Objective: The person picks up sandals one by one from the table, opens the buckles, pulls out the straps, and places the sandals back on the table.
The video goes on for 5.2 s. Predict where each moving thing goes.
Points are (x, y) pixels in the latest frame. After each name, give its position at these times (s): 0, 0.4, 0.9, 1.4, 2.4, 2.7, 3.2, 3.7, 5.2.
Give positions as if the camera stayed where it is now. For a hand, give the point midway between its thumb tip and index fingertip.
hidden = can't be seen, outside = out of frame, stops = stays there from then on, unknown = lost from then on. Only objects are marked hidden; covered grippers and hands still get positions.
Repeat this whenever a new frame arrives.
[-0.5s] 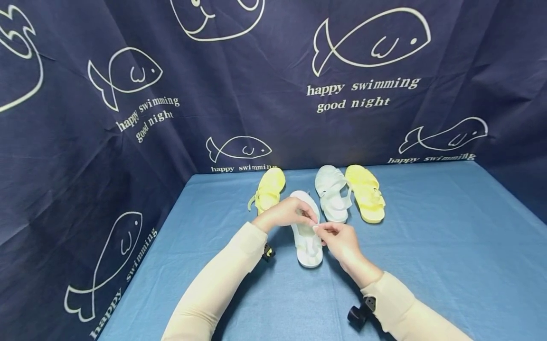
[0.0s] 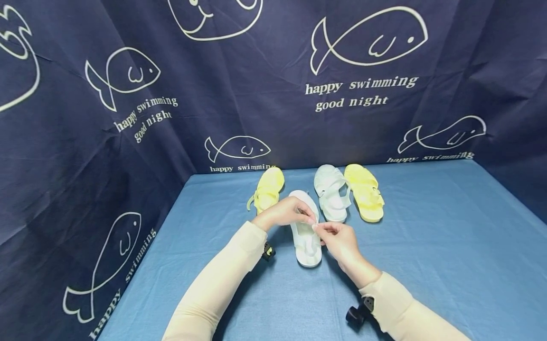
left hand: (319, 223) (312, 216) (309, 205) (307, 193) (306, 193) (306, 194) (306, 192) (303, 188) (290, 207)

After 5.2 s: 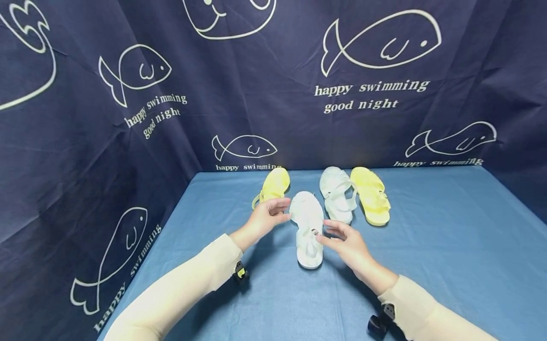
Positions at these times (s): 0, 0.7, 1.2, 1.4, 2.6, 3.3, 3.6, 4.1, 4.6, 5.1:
pale mint sandal: (308, 230) (308, 230) (308, 230) (308, 230) (307, 226) (307, 219) (306, 214) (305, 208) (305, 203) (305, 199)
left hand: (296, 208) (297, 231) (301, 240) (303, 242) (304, 243) (304, 234) (303, 230) (301, 222) (302, 217) (303, 213)
right hand: (326, 229) (326, 235) (328, 239) (327, 241) (323, 244) (322, 236) (322, 230) (320, 223) (319, 217) (319, 214)

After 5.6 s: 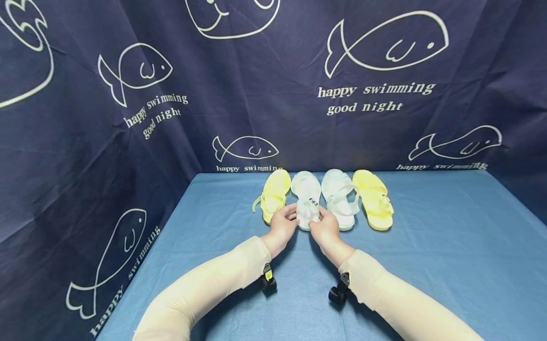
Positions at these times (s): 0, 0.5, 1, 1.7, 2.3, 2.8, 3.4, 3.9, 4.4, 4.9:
left hand: (304, 213) (303, 211) (303, 211) (305, 208) (303, 202) (306, 194) (321, 192) (332, 192) (339, 201) (343, 207)
right hand: (321, 215) (319, 213) (319, 211) (322, 206) (325, 197) (339, 188) (359, 186) (364, 189) (364, 195) (362, 201)

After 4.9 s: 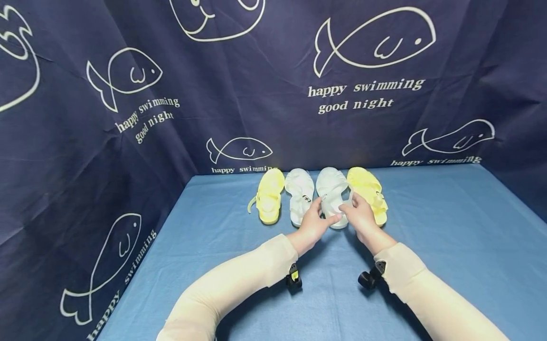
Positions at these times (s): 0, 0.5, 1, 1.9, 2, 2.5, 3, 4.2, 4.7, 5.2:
pale mint sandal: (334, 198) (333, 198) (334, 200) (335, 208) (336, 210) (336, 217) (337, 223) (339, 232) stops
left hand: (336, 206) (336, 204) (336, 207) (335, 217) (335, 219) (337, 228) (337, 234) (336, 245) (335, 247) (334, 241)
right hand: (355, 199) (354, 201) (353, 204) (356, 214) (355, 216) (358, 224) (359, 231) (361, 244) stops

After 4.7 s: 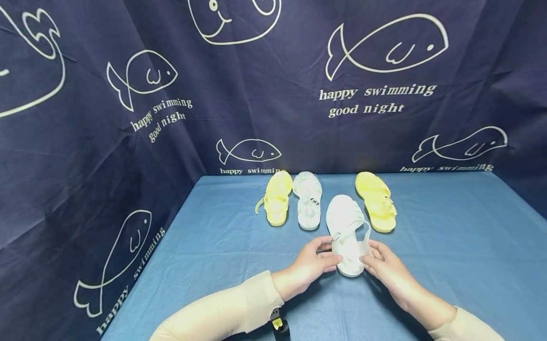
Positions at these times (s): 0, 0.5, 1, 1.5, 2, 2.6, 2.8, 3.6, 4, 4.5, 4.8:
left hand: (344, 250) (342, 243) (341, 243) (342, 244) (341, 244) (341, 244) (341, 245) (340, 245) (338, 245) (331, 241) (332, 241)
right hand: (369, 250) (369, 248) (377, 226) (356, 211) (343, 217) (343, 230) (343, 233) (344, 242) (339, 242) stops

